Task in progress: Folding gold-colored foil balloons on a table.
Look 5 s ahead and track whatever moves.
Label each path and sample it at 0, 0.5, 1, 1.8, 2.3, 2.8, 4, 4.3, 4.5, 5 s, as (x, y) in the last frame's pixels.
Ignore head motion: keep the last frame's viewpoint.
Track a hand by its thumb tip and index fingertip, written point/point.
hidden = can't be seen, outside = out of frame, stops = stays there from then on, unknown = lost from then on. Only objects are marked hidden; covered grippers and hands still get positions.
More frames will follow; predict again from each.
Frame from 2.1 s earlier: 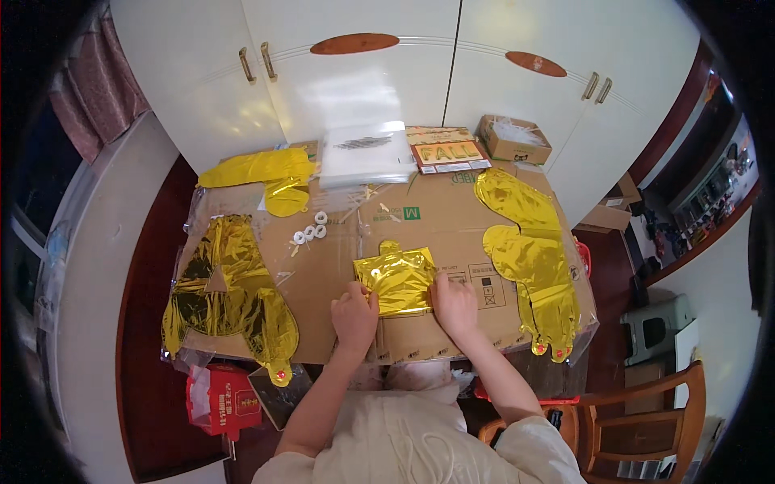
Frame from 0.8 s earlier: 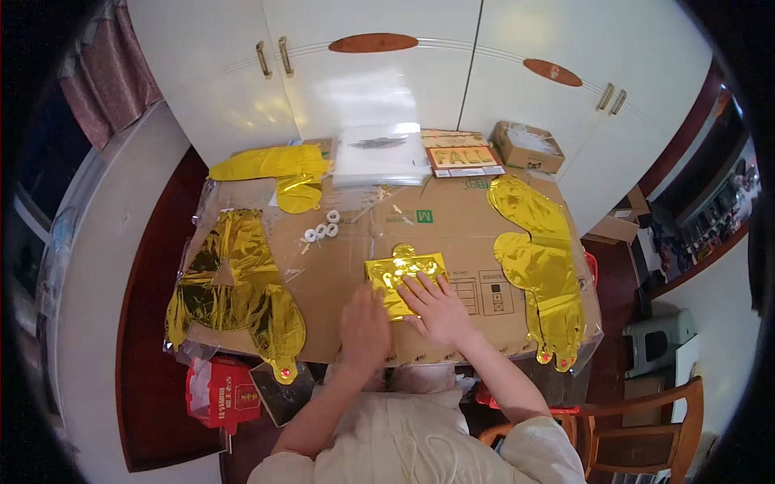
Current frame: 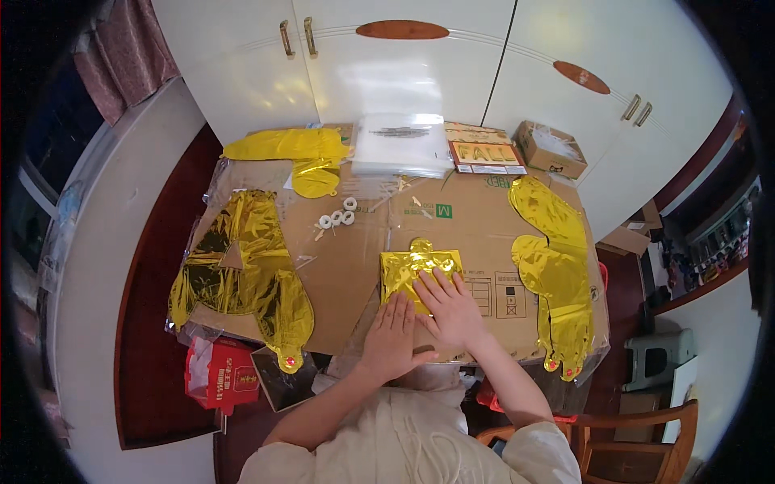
left hand: (435, 353)/(407, 301) (369, 323)/(362, 314) (386, 311)/(380, 310) (419, 342)/(412, 303) (426, 350)/(412, 299) (428, 351)/(413, 300) (429, 349)/(417, 302) (432, 345)/(419, 296) (435, 335)/(421, 285) (438, 337)/(422, 279)

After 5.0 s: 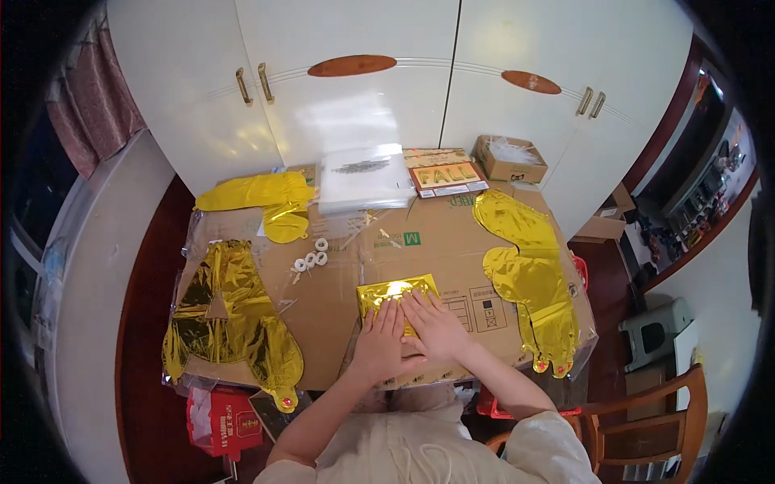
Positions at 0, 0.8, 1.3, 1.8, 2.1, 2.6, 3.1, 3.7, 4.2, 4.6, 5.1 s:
gold foil balloon bundle: (398, 309) (403, 310) (407, 312) (400, 302) (412, 337) (408, 351) (408, 351) (409, 340) (405, 313) (406, 311) (403, 303)
left hand: (424, 359)/(401, 307) (420, 357)/(398, 307) (414, 347)/(404, 310) (382, 319)/(386, 312) (390, 332)/(403, 325) (393, 336)/(404, 342) (394, 336)/(405, 340) (393, 330)/(401, 329) (360, 293)/(368, 294) (376, 294)/(383, 290) (371, 285)/(376, 281)
right hand: (403, 339)/(403, 301) (432, 278)/(425, 265) (423, 289)/(425, 291) (444, 295)/(438, 273) (436, 310)/(434, 297) (431, 322)/(428, 319) (425, 317)/(421, 311) (423, 305)/(418, 308) (440, 287)/(437, 294) (442, 293)/(439, 294) (450, 310)/(452, 295)

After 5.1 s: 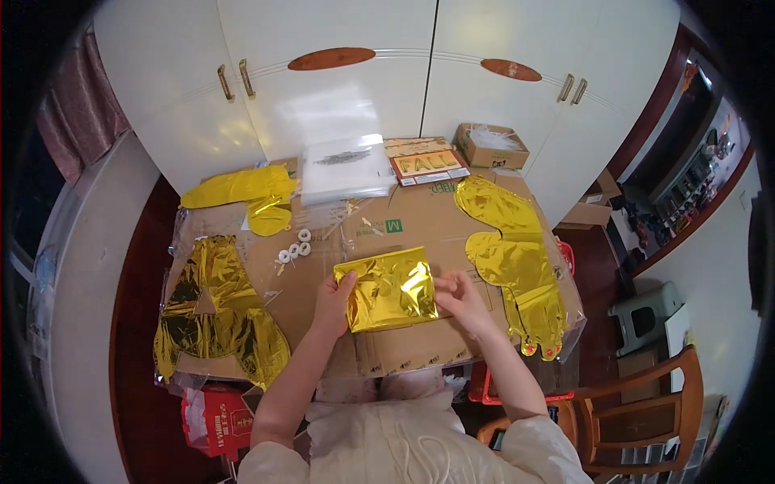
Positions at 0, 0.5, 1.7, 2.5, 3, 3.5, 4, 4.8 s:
gold foil balloon bundle: (386, 289) (386, 282) (389, 289) (391, 288) (394, 287) (398, 291) (410, 284) (387, 302)
left hand: (354, 273)/(359, 268) (349, 269)/(354, 267) (355, 275)/(362, 272) (356, 274)/(362, 271) (358, 274)/(366, 272) (373, 280)/(379, 275) (364, 301)/(385, 284) (367, 320)/(359, 270)
right hand: (434, 295)/(435, 280) (436, 315)/(441, 299) (437, 310)/(437, 314) (436, 305)/(435, 302) (437, 290)/(440, 277) (433, 290)/(425, 284) (448, 291)/(437, 274) (432, 282)/(418, 264)

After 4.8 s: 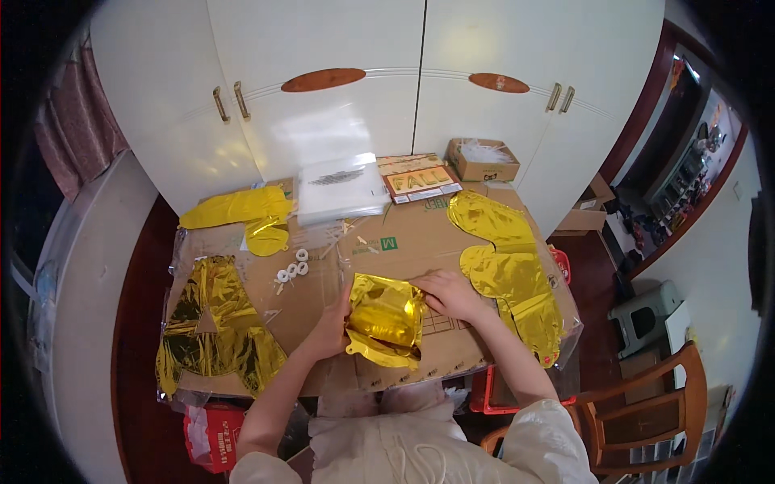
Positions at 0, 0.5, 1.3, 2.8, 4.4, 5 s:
gold foil balloon bundle: (385, 318) (380, 336) (386, 317) (377, 312) (384, 320) (393, 302)
left hand: (366, 336)/(356, 287) (342, 347)/(357, 333) (337, 347)/(351, 341) (355, 384)/(353, 351) (331, 334)/(336, 322) (365, 298)/(363, 259)
right hand: (428, 297)/(414, 280) (424, 290)/(417, 280) (424, 280)/(426, 279) (402, 308)/(389, 270) (416, 308)/(421, 294) (432, 289)/(437, 263)

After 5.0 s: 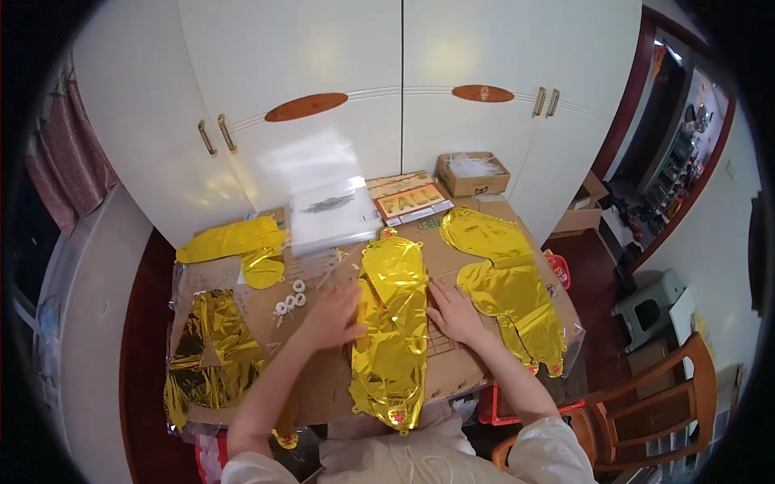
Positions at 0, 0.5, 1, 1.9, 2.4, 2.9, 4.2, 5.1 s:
left hand: (363, 325)/(358, 286) (381, 364)/(370, 320) (402, 368)/(389, 329) (377, 326)/(359, 288) (363, 308)/(353, 278) (376, 347)/(366, 303) (393, 370)/(381, 318) (379, 343)/(363, 292)
right hand: (429, 310)/(432, 284) (412, 304)/(407, 278) (419, 331)/(422, 302) (404, 335)/(397, 318) (401, 343)/(389, 329) (401, 342)/(390, 329) (399, 386)/(397, 344) (399, 397)/(394, 346)

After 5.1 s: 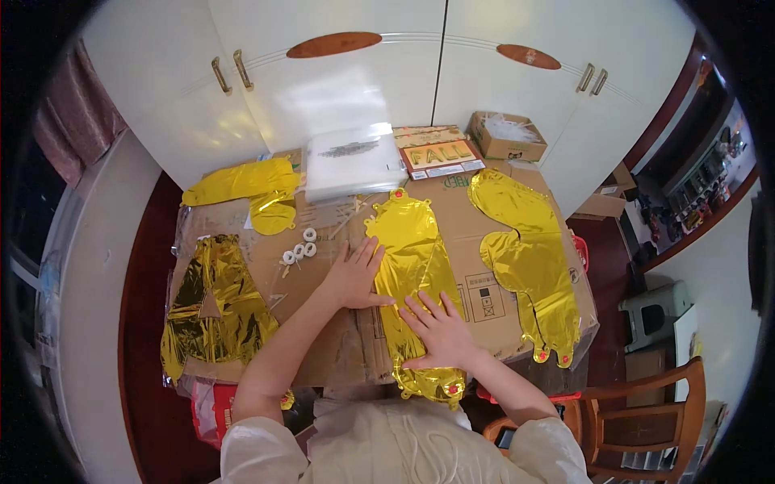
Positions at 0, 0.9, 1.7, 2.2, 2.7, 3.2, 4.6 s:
left hand: (390, 303)/(379, 246) (415, 302)/(410, 259) (433, 263)/(436, 240) (437, 254)/(436, 230) (435, 253)/(435, 224) (433, 252)/(434, 224) (440, 258)/(434, 220)
right hand: (404, 365)/(405, 309) (430, 276)/(434, 250) (441, 309)/(442, 286) (443, 310)/(441, 288) (449, 324)/(440, 307) (448, 290)/(439, 264) (452, 340)/(450, 299)

